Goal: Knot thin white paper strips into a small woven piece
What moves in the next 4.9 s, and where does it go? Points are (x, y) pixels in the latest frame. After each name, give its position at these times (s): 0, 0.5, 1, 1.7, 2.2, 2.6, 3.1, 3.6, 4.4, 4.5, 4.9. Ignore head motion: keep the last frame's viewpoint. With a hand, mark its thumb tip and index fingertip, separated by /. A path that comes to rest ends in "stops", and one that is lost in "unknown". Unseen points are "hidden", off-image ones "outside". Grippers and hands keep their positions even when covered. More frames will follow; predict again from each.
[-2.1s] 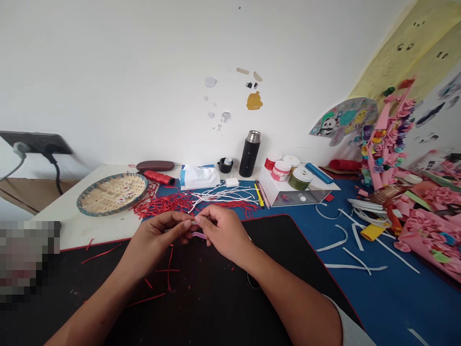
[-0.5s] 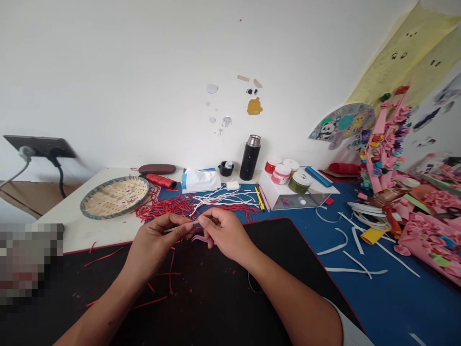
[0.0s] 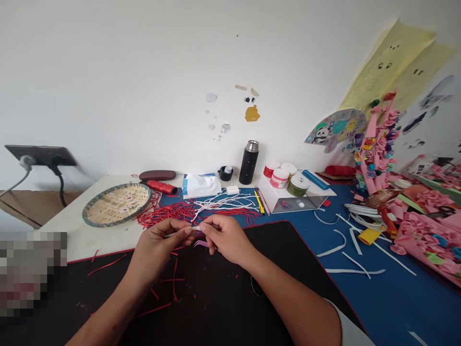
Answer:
left hand: (196, 228)/(191, 229) (196, 228)/(192, 231) (196, 228)/(196, 223) (196, 227)/(193, 227) (197, 228)/(194, 229) (197, 227)/(196, 231) (196, 227)/(195, 231) (196, 236)/(194, 234) (193, 236)/(197, 220) (193, 238)/(197, 220) (194, 231)/(195, 229)
right hand: (200, 224)/(199, 232) (198, 224)/(199, 231) (201, 221)/(203, 229) (197, 230)/(195, 228) (199, 229)/(197, 233) (200, 230)/(197, 233) (201, 229)/(197, 233) (200, 234)/(195, 238) (200, 225)/(199, 230) (201, 221)/(201, 229) (197, 226)/(198, 236)

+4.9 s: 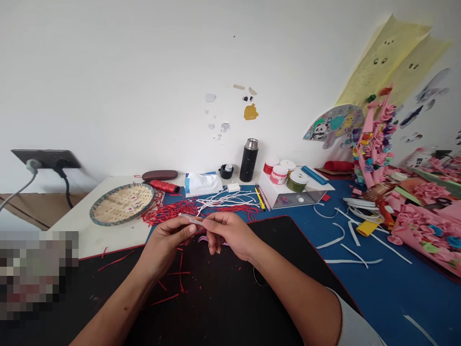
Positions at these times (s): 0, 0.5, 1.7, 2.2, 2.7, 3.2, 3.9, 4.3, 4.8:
thin white paper strip: (194, 221) (194, 217) (205, 223) (204, 223) (200, 221) (202, 227) stops
left hand: (198, 227)/(199, 225) (197, 223)/(197, 225) (207, 230)/(208, 232) (204, 228)/(202, 236) (200, 224)/(200, 228) (203, 224)/(203, 228) stops
right hand: (201, 221)/(202, 231) (197, 226)/(198, 239) (204, 223)/(206, 227) (206, 216)/(207, 218) (205, 217)/(208, 223) (200, 224)/(203, 230) (198, 226)/(204, 233) (198, 226)/(204, 232) (201, 221)/(206, 226)

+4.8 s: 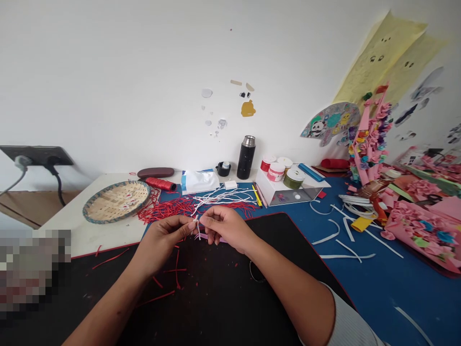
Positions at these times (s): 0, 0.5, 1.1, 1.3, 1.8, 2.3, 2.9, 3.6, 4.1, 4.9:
left hand: (198, 224)/(199, 228) (200, 226)/(201, 230) (200, 227)/(199, 233) (200, 226)/(198, 234) (200, 226)/(197, 238) (200, 225)/(197, 239) (202, 230)/(205, 231) (201, 230)/(202, 232) (196, 221)/(195, 221) (196, 222)/(195, 223)

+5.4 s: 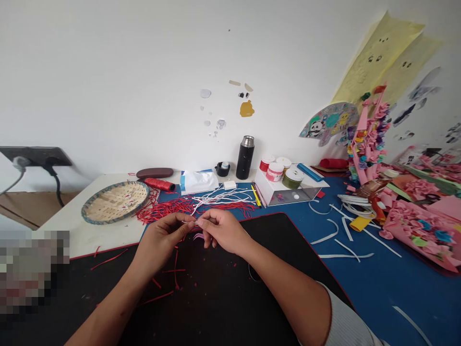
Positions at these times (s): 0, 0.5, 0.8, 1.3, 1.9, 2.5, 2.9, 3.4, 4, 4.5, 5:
right hand: (198, 221)/(198, 226) (200, 212)/(199, 218) (196, 217)/(197, 224) (198, 220)/(197, 225) (196, 226)/(192, 224) (197, 226)/(195, 229) (197, 225)/(196, 227) (198, 221)/(196, 230) (196, 224)/(193, 236) (197, 219)/(198, 230) (193, 223)/(194, 236)

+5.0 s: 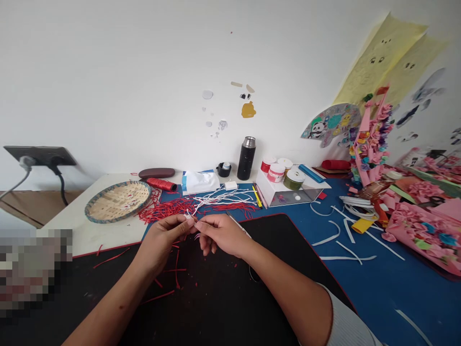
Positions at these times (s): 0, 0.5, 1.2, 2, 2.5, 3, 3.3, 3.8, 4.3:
thin white paper strip: (190, 218) (191, 219) (188, 216) (190, 216) (190, 216) (189, 215) (184, 213) (193, 215) (198, 225)
left hand: (196, 220)/(194, 224) (197, 220)/(196, 227) (193, 217)/(192, 224) (197, 218)/(195, 223) (197, 218)/(196, 223) (196, 219)/(194, 225) (192, 215)/(191, 221) (196, 219)/(197, 224) (208, 229)/(206, 234)
right hand: (195, 223)/(196, 236) (195, 226)/(195, 239) (195, 228)/(197, 239) (203, 228)/(206, 237) (203, 228)/(206, 235) (197, 230)/(203, 238) (201, 221)/(204, 234) (199, 215)/(200, 223) (198, 223)/(199, 224)

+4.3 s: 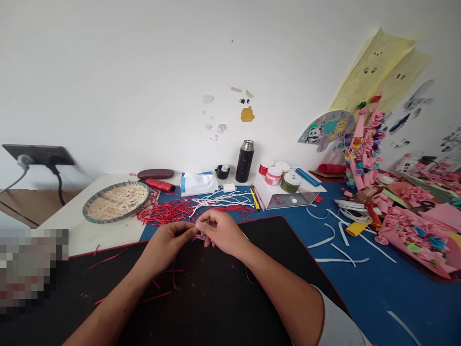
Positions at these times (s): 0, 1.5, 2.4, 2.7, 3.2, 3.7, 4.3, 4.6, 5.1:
left hand: (206, 230)/(204, 234) (196, 221)/(195, 221) (196, 223)/(194, 222) (197, 223)/(195, 224) (198, 223)/(195, 223) (197, 223)/(195, 223) (199, 223)/(195, 220) stops

